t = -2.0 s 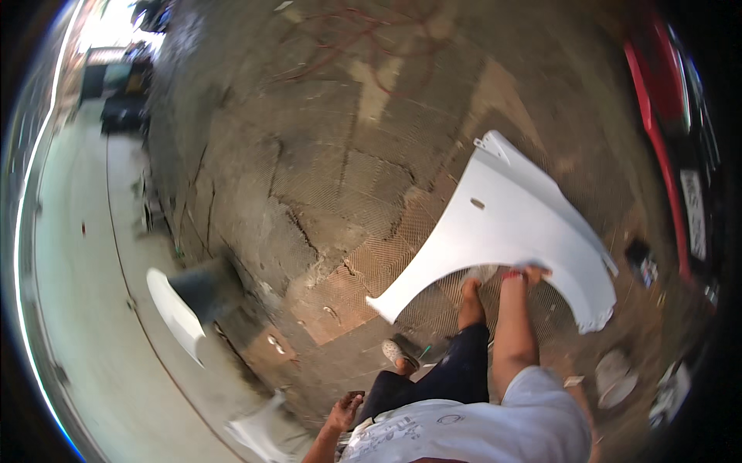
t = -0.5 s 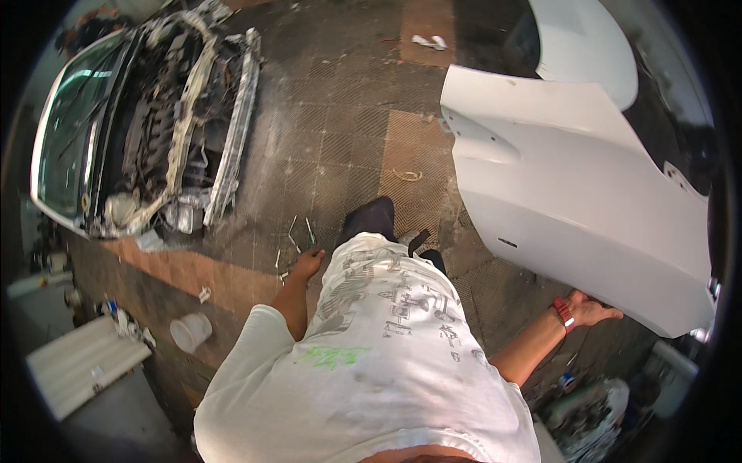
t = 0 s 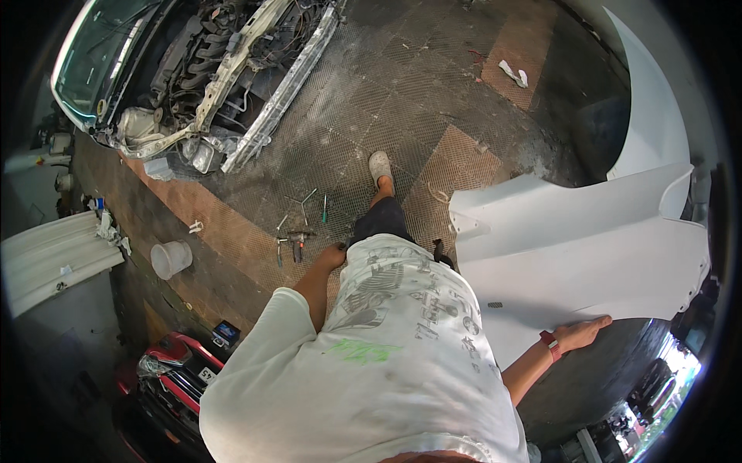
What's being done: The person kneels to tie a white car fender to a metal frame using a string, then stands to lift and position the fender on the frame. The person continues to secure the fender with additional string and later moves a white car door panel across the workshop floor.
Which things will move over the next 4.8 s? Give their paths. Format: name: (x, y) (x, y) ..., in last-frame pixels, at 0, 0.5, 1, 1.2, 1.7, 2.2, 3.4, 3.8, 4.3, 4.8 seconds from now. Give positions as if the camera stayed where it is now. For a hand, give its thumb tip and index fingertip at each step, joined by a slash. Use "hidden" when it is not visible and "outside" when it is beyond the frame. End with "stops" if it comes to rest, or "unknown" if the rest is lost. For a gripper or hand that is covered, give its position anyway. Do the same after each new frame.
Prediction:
white car fender: (568, 257) (551, 174) (540, 129) (537, 117) (531, 128) (535, 130) (545, 113) (523, 78) (515, 63) (501, 54)
left hand: (347, 246)/(343, 245) (327, 152)/(325, 160) (345, 200)/(344, 208) (346, 207)/(347, 215) (331, 170)/(333, 179) (314, 168)/(313, 175) (318, 138)/(315, 147) (322, 116)/(320, 128) (352, 59)/(343, 70) (334, 32)/(330, 42)
right hand: (611, 317)/(599, 312) (620, 200)/(609, 220) (615, 128)/(607, 159) (610, 113)/(602, 144) (601, 120)/(589, 147) (598, 141)/(575, 156) (614, 144)/(598, 165) (595, 90)/(579, 109) (576, 63)/(559, 77) (563, 48)/(557, 73)

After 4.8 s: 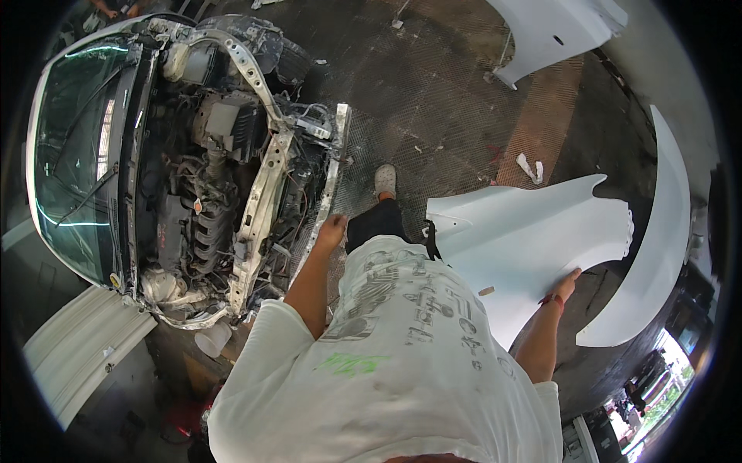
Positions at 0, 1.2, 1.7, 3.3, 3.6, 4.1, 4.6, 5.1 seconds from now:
white car fender: (519, 243) (536, 222) (551, 207) (524, 152) stops
left hand: (344, 216)/(340, 218) (338, 154)/(336, 158) (387, 163)/(375, 165) (471, 180)/(466, 165) (469, 181)/(465, 167) (470, 191)/(463, 176) (467, 196)/(451, 201) (405, 221)/(395, 224)
right hand: (580, 267)/(564, 274) (577, 258)/(559, 263) (585, 237)/(569, 241) (543, 174)/(529, 173) (542, 184)/(532, 188) (520, 188)/(519, 199) (510, 216)/(503, 227) (502, 228)/(504, 235)

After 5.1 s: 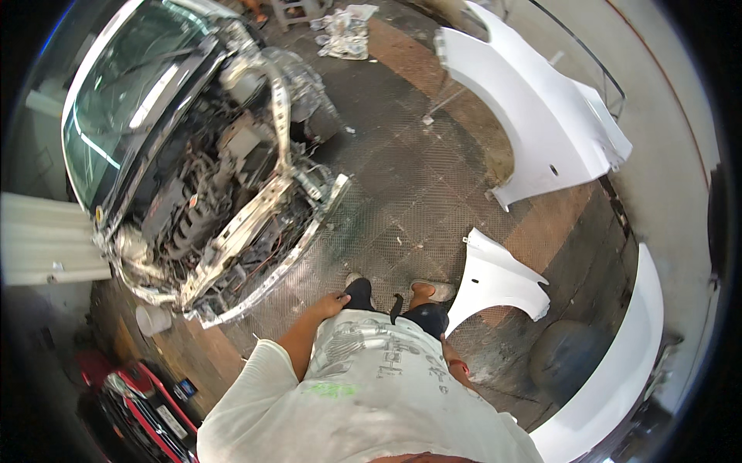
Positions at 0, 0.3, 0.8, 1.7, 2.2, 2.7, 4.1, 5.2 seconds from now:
left hand: (351, 296)/(344, 295) (302, 310)/(300, 312) (332, 337)/(334, 340) (379, 368)/(382, 368) (352, 399)/(358, 396) (355, 390)/(360, 387) (322, 444)/(330, 439) (332, 427)/(335, 425)
right hand: (443, 333)/(446, 342) (475, 285)/(468, 294) (437, 233)/(445, 236) (399, 202)/(408, 199) (402, 280)/(409, 263) (320, 287)/(325, 272) (223, 366)/(223, 358) (301, 435)/(296, 429)

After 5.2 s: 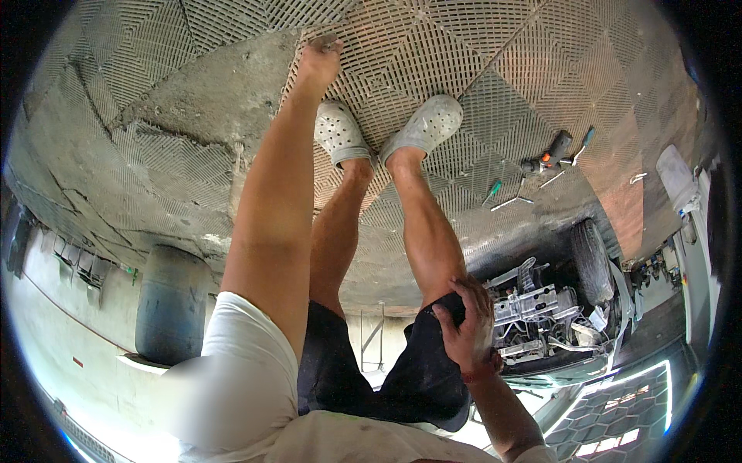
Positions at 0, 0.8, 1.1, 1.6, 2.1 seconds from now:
thin string: (315, 42) outside hidden hidden hidden

